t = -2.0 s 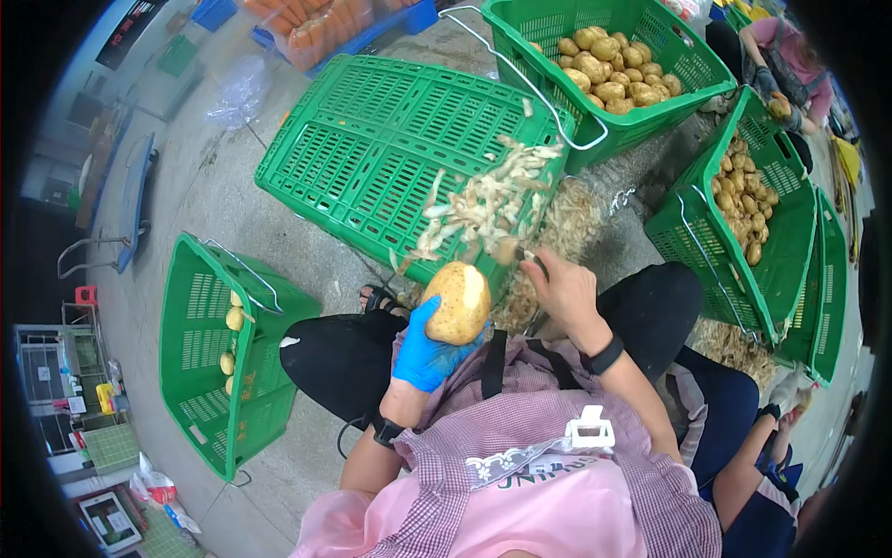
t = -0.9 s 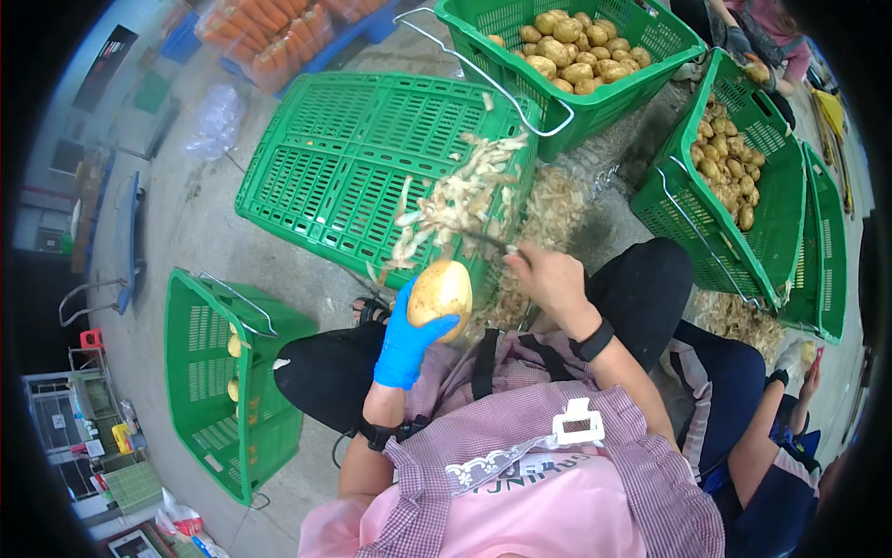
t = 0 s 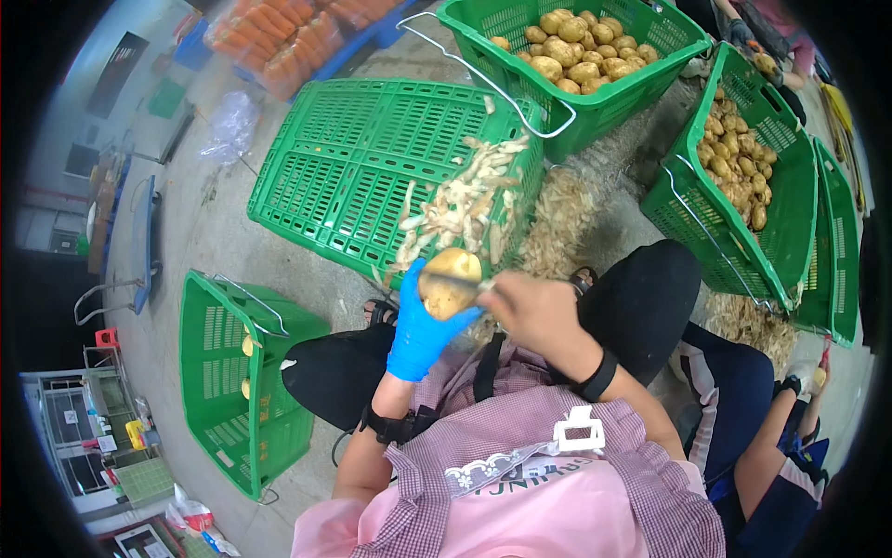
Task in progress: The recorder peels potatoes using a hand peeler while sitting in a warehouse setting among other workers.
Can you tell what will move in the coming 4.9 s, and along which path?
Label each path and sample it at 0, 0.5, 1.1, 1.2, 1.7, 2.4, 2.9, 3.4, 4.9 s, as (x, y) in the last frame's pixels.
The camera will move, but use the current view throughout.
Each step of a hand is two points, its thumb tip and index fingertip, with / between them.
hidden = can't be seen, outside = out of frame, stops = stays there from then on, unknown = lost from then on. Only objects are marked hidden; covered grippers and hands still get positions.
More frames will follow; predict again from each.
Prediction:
metal hand peeler: (461, 282) (499, 245) (495, 260) (505, 243) (513, 244) (491, 241) (479, 246) (479, 247) (488, 265)
left hand: (480, 311)/(430, 256) (476, 315)/(422, 265) (488, 316)/(429, 265) (489, 318)/(429, 261) (490, 307)/(429, 257) (489, 301)/(435, 252) (463, 293)/(405, 251) (475, 294)/(422, 254) (476, 303)/(429, 270)
right hand: (489, 293)/(508, 290) (512, 261)/(530, 265) (511, 270)/(533, 272) (519, 256)/(540, 258) (523, 248)/(541, 252) (506, 254)/(526, 257) (489, 267)/(511, 267) (498, 267)/(520, 269) (503, 277)/(525, 286)

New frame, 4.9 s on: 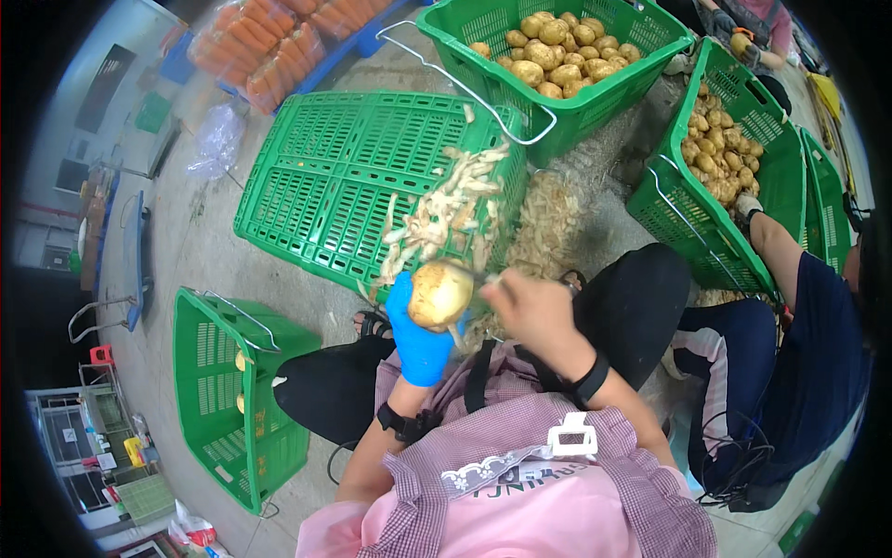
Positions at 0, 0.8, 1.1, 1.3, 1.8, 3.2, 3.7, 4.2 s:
large potato: (440, 294) (435, 280) (448, 288) (451, 291) (445, 286) (430, 292) (409, 288) (419, 290)
metal hand peeler: (474, 273) (435, 288) (487, 258) (485, 253) (493, 252) (469, 264) (712, 171) (482, 247)
left hand: (465, 311)/(416, 281) (459, 299)/(412, 256) (475, 309)/(421, 269) (479, 311)/(425, 271) (470, 306)/(423, 266) (463, 319)/(407, 271) (427, 319)/(390, 257) (442, 316)/(410, 259)
right hand: (489, 285)/(513, 292) (463, 301)/(489, 297) (500, 275)/(525, 279) (500, 268)/(526, 277) (506, 265)/(527, 273) (480, 274)/(498, 280) (707, 181)/(691, 176) (501, 272)/(510, 280)

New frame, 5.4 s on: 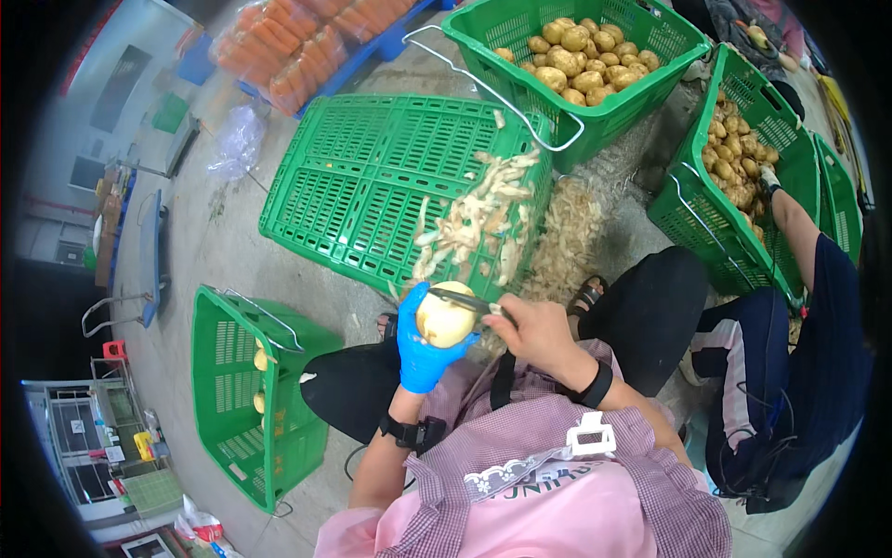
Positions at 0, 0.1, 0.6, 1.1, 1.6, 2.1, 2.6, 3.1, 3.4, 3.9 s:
large potato: (446, 314) (449, 315) (435, 307) (444, 293) (464, 297) (470, 309) (469, 304) (476, 325) (471, 331) (457, 313)
metal hand peeler: (466, 300) (474, 290) (472, 280) (483, 245) (481, 219) (476, 246) (485, 295) (526, 251) (518, 260) (492, 281)
left hand: (480, 337)/(429, 285) (480, 334)/(429, 285) (469, 326)/(415, 279) (462, 307)/(434, 281) (435, 283)/(469, 264) (454, 311)/(475, 279) (448, 293)/(471, 273) (454, 315)/(471, 282) (426, 309)/(469, 287) (425, 300)/(455, 282)
right hand: (494, 310)/(515, 308) (493, 305)/(514, 304) (486, 295)/(502, 298) (493, 271)/(487, 278) (502, 241)/(494, 244) (508, 266)/(513, 258) (515, 304)/(527, 293) (545, 261)/(562, 265) (533, 270)/(549, 277) (509, 294)/(527, 294)

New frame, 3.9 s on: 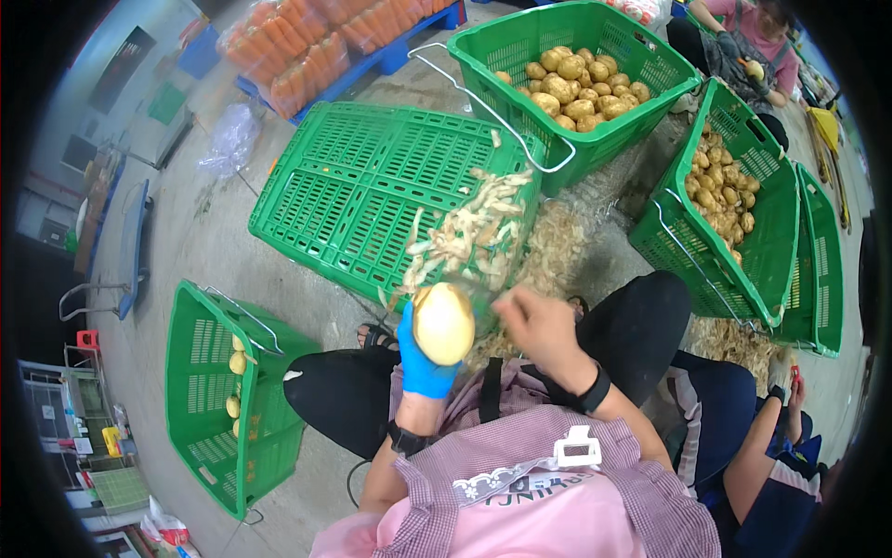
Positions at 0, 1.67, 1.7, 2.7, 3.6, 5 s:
large potato: (443, 322) (444, 326) (444, 328) (447, 330) (466, 355) (451, 341)
metal hand peeler: (481, 292) (460, 330) (468, 318) (460, 318) (484, 331) (503, 268)
left hand: (413, 308)/(443, 291) (402, 306)/(455, 293) (400, 306)/(454, 294) (419, 323)/(447, 299) (476, 376)/(465, 315) (407, 315)/(464, 302)
right hand: (497, 304)/(514, 305) (496, 325)/(512, 326) (495, 322)/(511, 324) (486, 324)/(512, 326) (504, 338)/(526, 334) (519, 286)/(538, 290)

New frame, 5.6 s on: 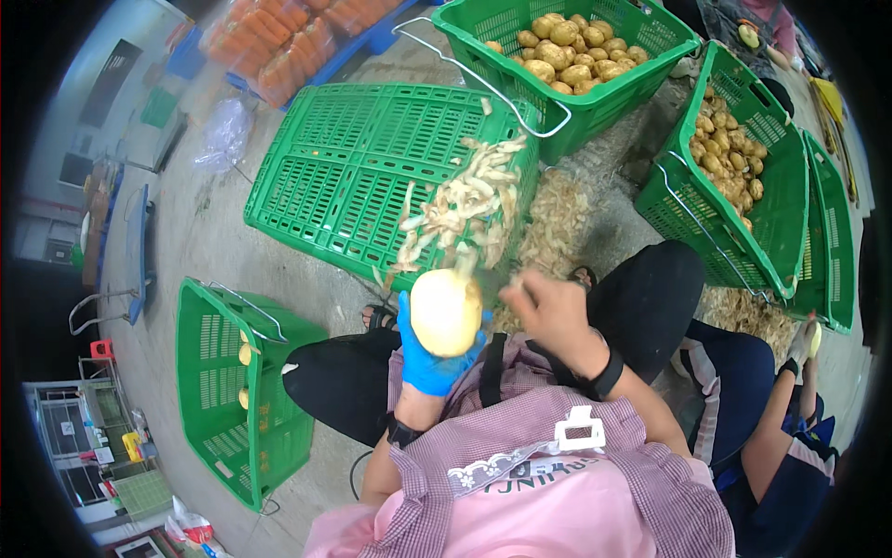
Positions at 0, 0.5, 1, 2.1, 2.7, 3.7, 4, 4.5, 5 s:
large potato: (446, 312) (441, 315) (461, 306) (449, 315) (449, 318) (449, 326) (450, 330) (443, 330) (441, 322)
metal hand peeler: (498, 278) (465, 297) (471, 240) (488, 276) (468, 297) (473, 304) (480, 296) (446, 334) (455, 307)
left hand: (402, 296)/(458, 281) (401, 292)/(448, 278) (432, 286)/(461, 274) (463, 334)/(445, 285) (478, 351)/(441, 280) (448, 345)/(449, 301) (466, 350)/(444, 289) (416, 318)/(452, 295) (414, 324)/(444, 296)
right hand: (504, 292)/(527, 295) (486, 310)/(509, 307) (489, 260)/(492, 255) (498, 286)/(519, 282) (497, 302)/(517, 297) (492, 310)/(514, 307) (497, 307)/(518, 308) (478, 339)/(505, 326) (479, 318)/(502, 313)

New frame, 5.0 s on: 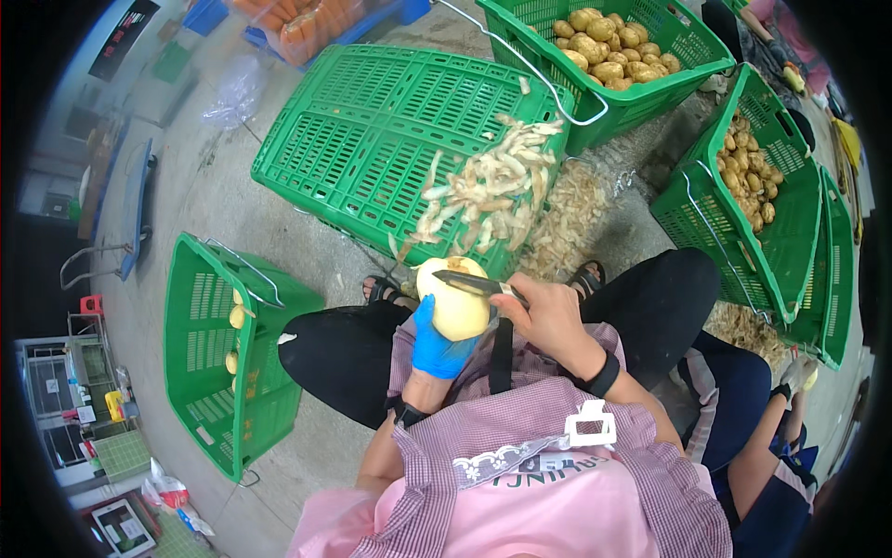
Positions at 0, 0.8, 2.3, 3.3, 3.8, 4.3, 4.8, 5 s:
metal hand peeler: (472, 283) (468, 279) (637, 175) (739, 242) (714, 98) (701, 224) hidden hidden
left hand: (428, 296)/(458, 271) (473, 314)/(437, 254) (294, 164)/(303, 145) outside (550, 36)/(536, 17) (520, 61)/(504, 47) (498, 82)/(483, 56) (516, 70)/(492, 49)
right hand: (497, 297)/(519, 295) (494, 304)/(510, 306) (647, 202)/(664, 201) (741, 253)/(750, 251) (722, 110)/(733, 111) (699, 215)/(701, 207) (694, 234)/(701, 216) (685, 263)/(694, 250)

